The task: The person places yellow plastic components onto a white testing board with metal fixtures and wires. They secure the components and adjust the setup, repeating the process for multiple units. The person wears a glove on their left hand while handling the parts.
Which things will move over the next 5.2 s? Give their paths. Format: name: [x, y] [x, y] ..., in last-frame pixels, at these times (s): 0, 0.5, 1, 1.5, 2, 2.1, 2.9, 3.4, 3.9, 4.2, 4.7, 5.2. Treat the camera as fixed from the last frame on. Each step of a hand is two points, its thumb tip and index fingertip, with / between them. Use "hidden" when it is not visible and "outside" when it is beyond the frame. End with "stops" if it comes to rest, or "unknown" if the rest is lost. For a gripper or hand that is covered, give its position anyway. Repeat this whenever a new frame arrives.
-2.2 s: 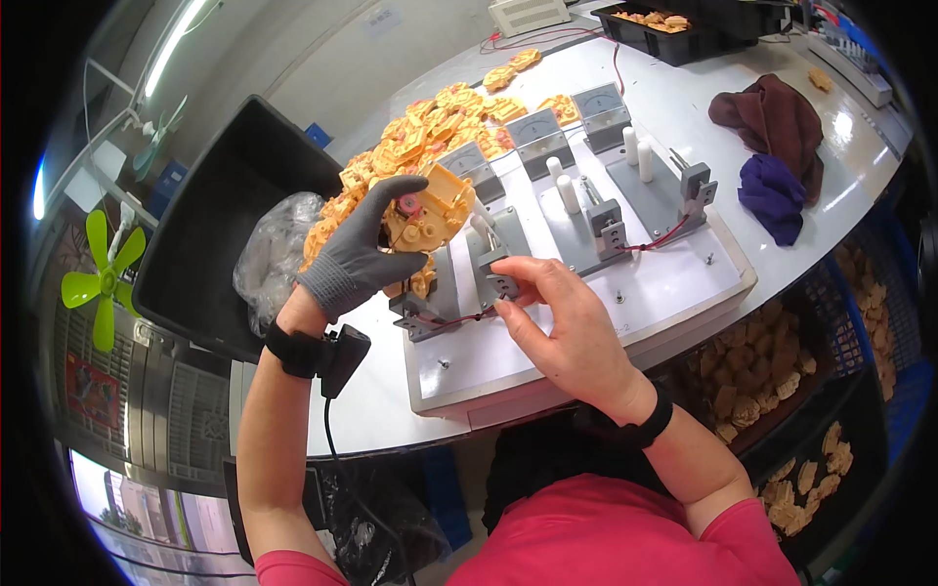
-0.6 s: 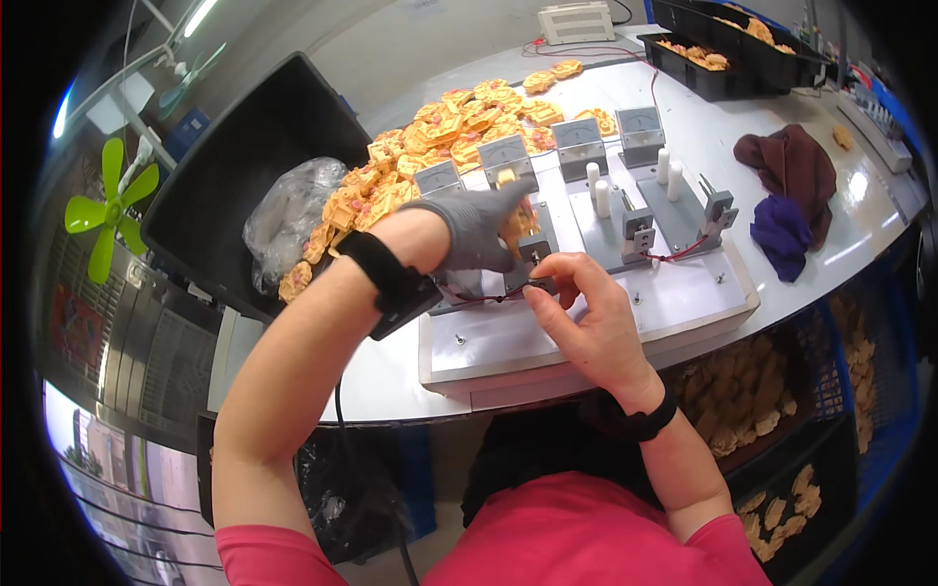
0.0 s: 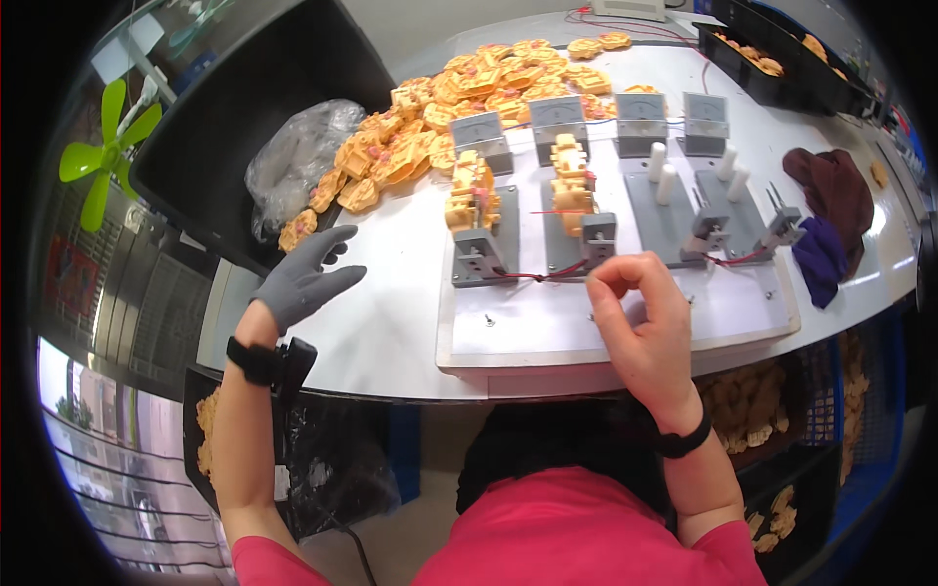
yellow plastic gearbox: [359, 192] [369, 194] [340, 263] [345, 258] [428, 227] [455, 218] [594, 145] [660, 143] [667, 172] stops
left hand: [362, 275]/[350, 229] [389, 211]/[366, 184] [323, 252]/[341, 239] [303, 253]/[342, 252] [375, 203]/[440, 203] [403, 191]/[469, 198] [553, 185]/[588, 122] [669, 141]/[647, 98] [663, 190]/[668, 160] [687, 162]/[658, 97] [333, 335]/[326, 310] [358, 336]/[346, 311]
right hand: [593, 287]/[602, 281] [601, 307]/[610, 299] [607, 292]/[610, 283] [619, 302]/[631, 257] [712, 257]/[719, 228] [704, 258]/[714, 226] [700, 268]/[709, 255] [700, 270]/[709, 255] [701, 265]/[708, 250] [712, 259]/[721, 239] outside outside

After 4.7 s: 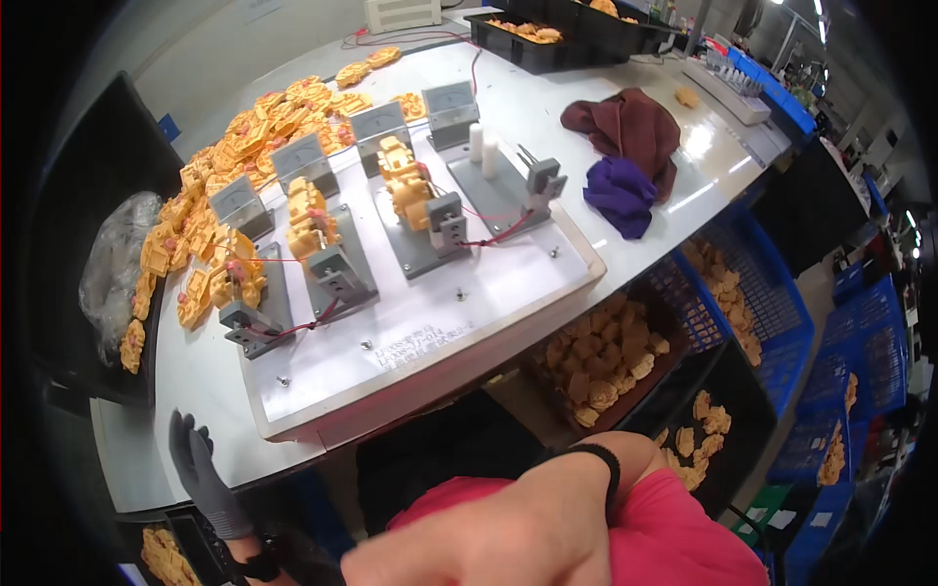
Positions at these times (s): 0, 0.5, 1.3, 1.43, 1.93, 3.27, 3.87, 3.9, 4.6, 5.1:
left hand: [188, 434]/[176, 412] [211, 427]/[193, 406] [220, 431]/[207, 411] [224, 431]/[210, 410] [227, 427]/[212, 406] [230, 424]/[217, 406] stops
right hand: outside outside [502, 294]/[500, 273] [496, 259]/[496, 237] [422, 195]/[426, 168] [508, 296]/[518, 299] [500, 280]/[504, 272] [499, 281]/[504, 273] [557, 257]/[550, 256] [585, 257]/[576, 262]

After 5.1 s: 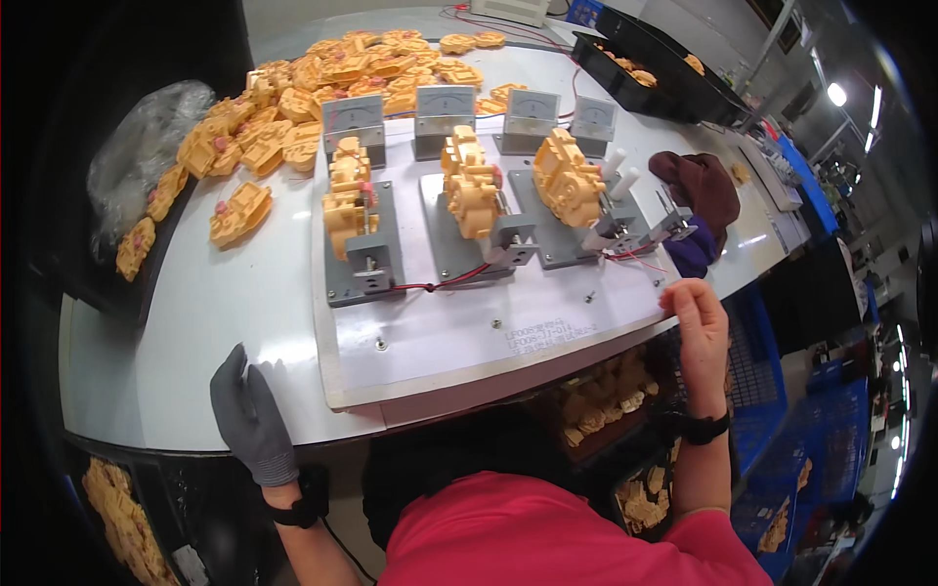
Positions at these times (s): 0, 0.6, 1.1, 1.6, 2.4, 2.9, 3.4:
right hand: [677, 292]/[665, 293] [577, 309]/[587, 295] [571, 313]/[586, 301] [580, 320]/[591, 300] [582, 318]/[594, 304] [596, 309]/[601, 296] [529, 336]/[524, 316]

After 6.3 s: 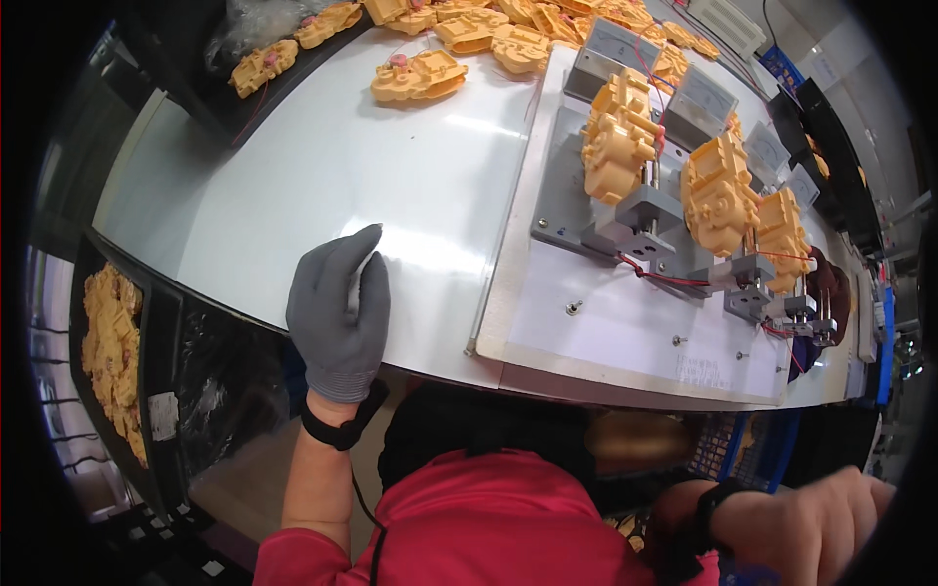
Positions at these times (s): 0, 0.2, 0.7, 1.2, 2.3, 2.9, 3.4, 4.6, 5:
left hand: [365, 262]/[369, 231] [356, 267]/[361, 234] [377, 273]/[380, 240] [383, 276]/[388, 239] [334, 279]/[336, 243] [347, 259]/[339, 234] [348, 258]/[339, 233] [357, 282]/[362, 241] [430, 322]/[448, 253]

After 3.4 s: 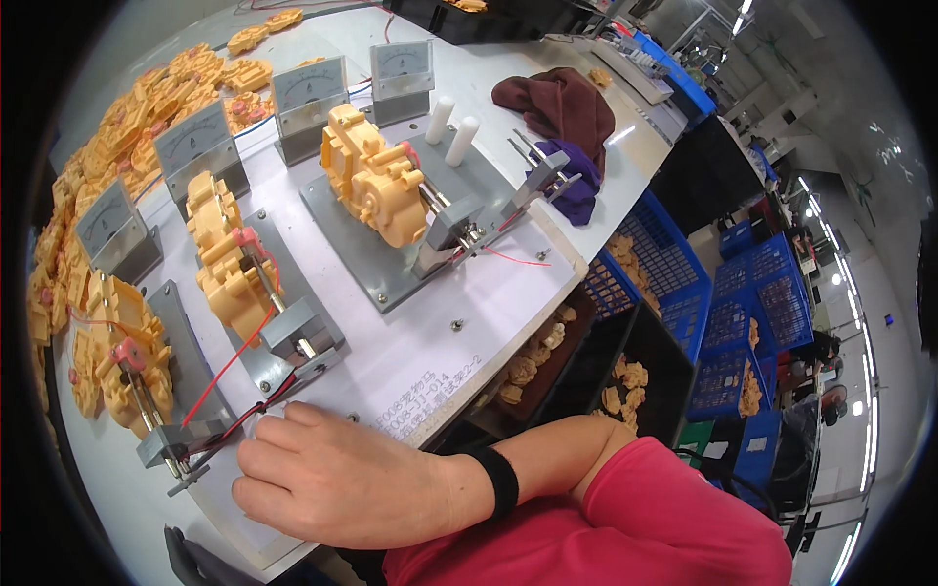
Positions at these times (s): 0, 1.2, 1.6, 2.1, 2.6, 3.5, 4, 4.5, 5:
left hand: [189, 541]/[171, 529] [209, 544]/[180, 522] [260, 524]/[213, 474] [159, 471]/[118, 439] unknown
right hand: [283, 503]/[283, 495] [289, 493]/[271, 485] [289, 483]/[277, 475] [275, 478]/[272, 470] [269, 477]/[266, 471] [271, 467]/[270, 460] [294, 444]/[285, 442] [313, 449]/[301, 444] [301, 455]/[291, 451]

